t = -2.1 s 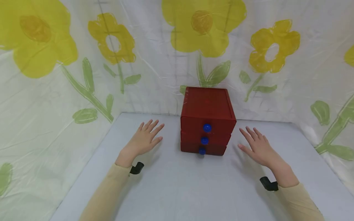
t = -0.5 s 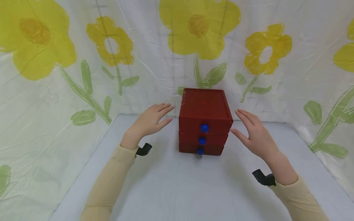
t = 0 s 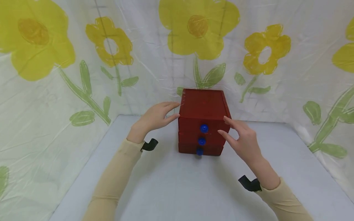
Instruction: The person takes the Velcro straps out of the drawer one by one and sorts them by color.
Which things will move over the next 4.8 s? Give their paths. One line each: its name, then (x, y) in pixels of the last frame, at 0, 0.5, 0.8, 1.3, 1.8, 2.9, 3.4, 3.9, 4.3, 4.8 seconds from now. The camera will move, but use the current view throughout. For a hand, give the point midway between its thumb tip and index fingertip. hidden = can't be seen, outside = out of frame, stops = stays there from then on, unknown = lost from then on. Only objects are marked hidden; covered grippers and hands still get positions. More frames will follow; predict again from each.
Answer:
red drawer with blue knob: (205, 126) (205, 126) (205, 126) (205, 126) (205, 127) (204, 129) (204, 133) (205, 136) (205, 138) (205, 140)
right hand: (220, 126) (212, 131) (207, 132) (203, 132) (202, 131) (202, 136) (202, 142) (202, 148) (202, 150) (203, 154)

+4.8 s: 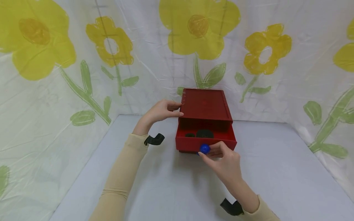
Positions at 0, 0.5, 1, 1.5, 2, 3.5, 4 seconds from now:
right hand: (203, 153) (203, 156) (204, 158) (203, 158) (210, 155) (217, 126) (209, 130)

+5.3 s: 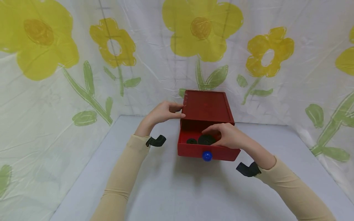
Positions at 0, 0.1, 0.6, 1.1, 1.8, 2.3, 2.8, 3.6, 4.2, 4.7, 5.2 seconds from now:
large black Velcro roll: (207, 141) (207, 141) (207, 140) (207, 139) (211, 134) (218, 132) (228, 129) (246, 127) (250, 128) (248, 130) (246, 135)
right hand: (203, 140) (203, 140) (204, 141) (203, 140) (209, 134) (215, 132) (227, 129) (244, 127) (248, 127) (246, 129) (244, 133)

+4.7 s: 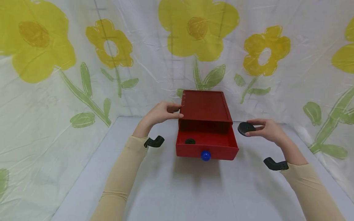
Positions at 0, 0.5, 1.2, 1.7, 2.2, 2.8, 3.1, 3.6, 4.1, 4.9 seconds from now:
large black Velcro roll: (246, 129) (244, 134) (245, 141) (245, 142) (243, 144) stops
right hand: (244, 128) (242, 132) (242, 139) (242, 141) (240, 143) (240, 143) (242, 142) (246, 139) (248, 133) (239, 125)

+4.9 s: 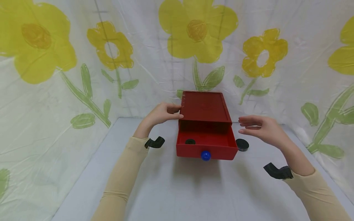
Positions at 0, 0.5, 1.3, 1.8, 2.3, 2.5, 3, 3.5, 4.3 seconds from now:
right hand: (237, 126) (226, 122) (201, 126) (191, 136) (189, 140) stops

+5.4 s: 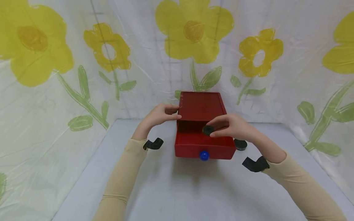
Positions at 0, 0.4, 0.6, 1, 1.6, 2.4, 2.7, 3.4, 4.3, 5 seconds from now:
small black Velcro roll: (208, 130) (216, 128) (223, 127) (233, 126) (243, 129) (250, 135) (252, 137) (255, 142) (252, 145) (251, 145)
right hand: (207, 131) (215, 129) (222, 128) (231, 127) (243, 130) (249, 135) (250, 137) (254, 142) (251, 145) (249, 146)

